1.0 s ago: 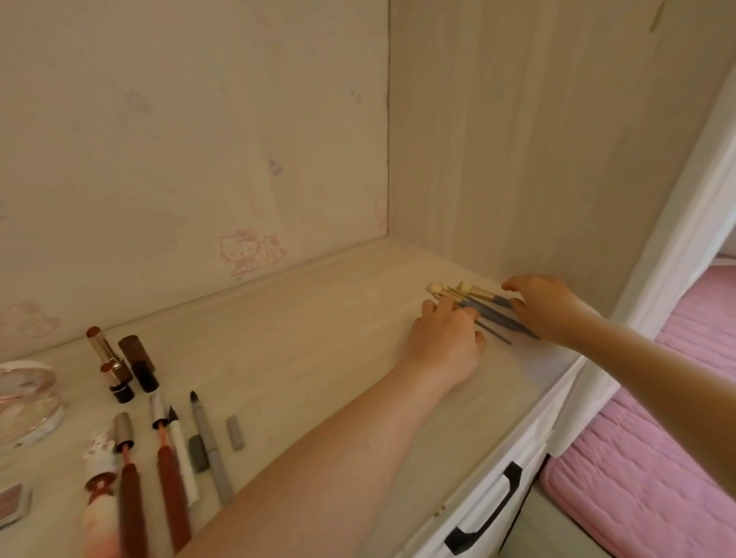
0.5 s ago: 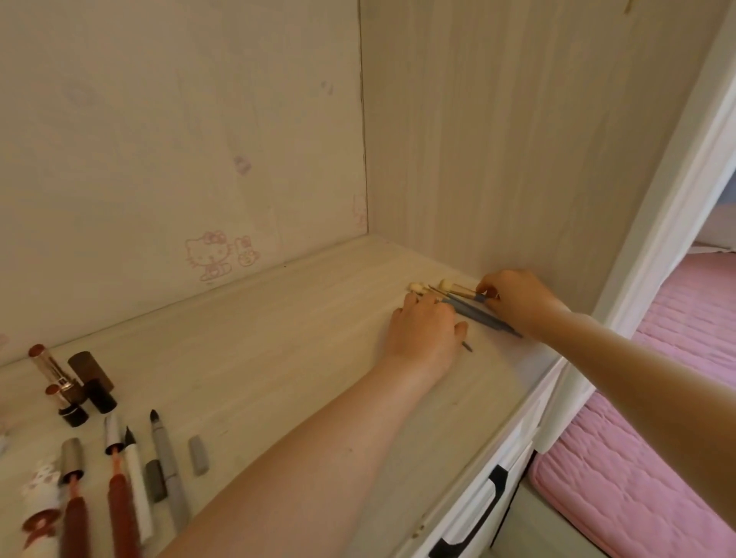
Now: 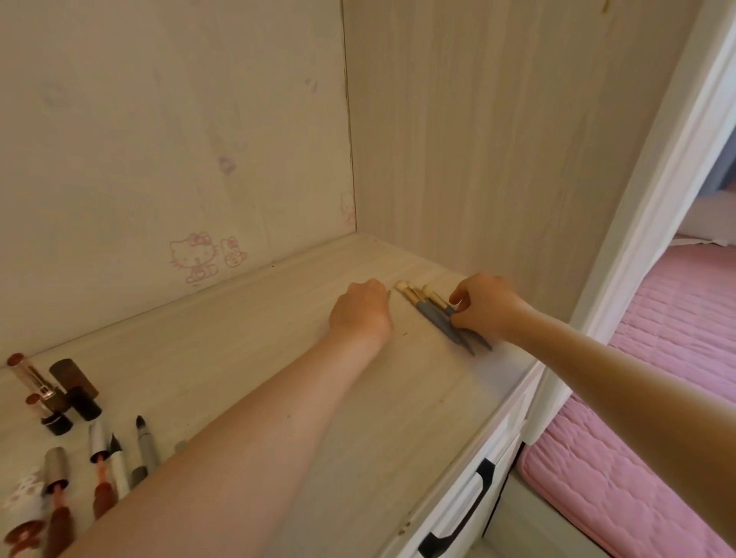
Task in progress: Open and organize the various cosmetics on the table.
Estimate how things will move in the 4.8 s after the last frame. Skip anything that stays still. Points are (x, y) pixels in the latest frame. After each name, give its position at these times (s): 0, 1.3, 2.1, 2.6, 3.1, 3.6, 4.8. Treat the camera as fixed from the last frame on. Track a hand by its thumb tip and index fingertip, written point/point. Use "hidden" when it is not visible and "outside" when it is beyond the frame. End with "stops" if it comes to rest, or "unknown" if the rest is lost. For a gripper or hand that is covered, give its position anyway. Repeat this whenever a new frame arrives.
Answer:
pair of gray-handled makeup brushes: hidden (381, 291) (351, 299) (335, 307) (260, 339) outside outside
bunch of three gray-handled makeup brushes: (444, 316) (449, 308) (424, 316) (426, 306) (358, 326) (110, 486) outside
left hand: (376, 314)/(372, 301) (386, 297)/(375, 301) (352, 292)/(353, 305) (332, 306)/(341, 310) (264, 324)/(286, 332) outside/(32, 490) outside
right hand: (448, 315)/(452, 299) (443, 299)/(460, 302) (417, 306)/(426, 306) (426, 302)/(428, 300) (360, 314)/(356, 324) (141, 434)/(124, 449) outside

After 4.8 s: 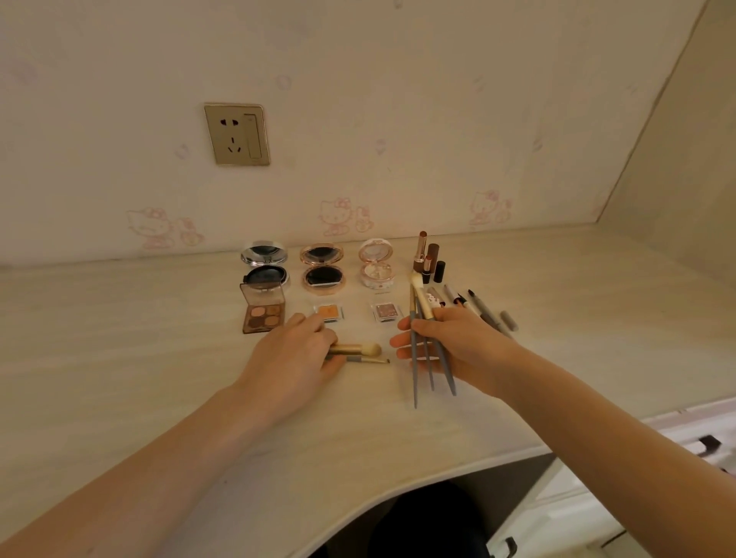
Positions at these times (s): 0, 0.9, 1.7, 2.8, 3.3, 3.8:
bunch of three gray-handled makeup brushes: (425, 336) (377, 318) (343, 370) (333, 363) stops
left hand: (349, 348)/(340, 341) (373, 354)/(385, 357) (307, 377)/(307, 383) (301, 374)/(322, 342) (297, 374)/(312, 352) (306, 366)/(324, 336)
right hand: (412, 322)/(398, 329) (371, 301)/(356, 300) (372, 362)/(372, 357) (370, 344)/(366, 345) (376, 355)/(370, 347) (378, 370)/(357, 351)

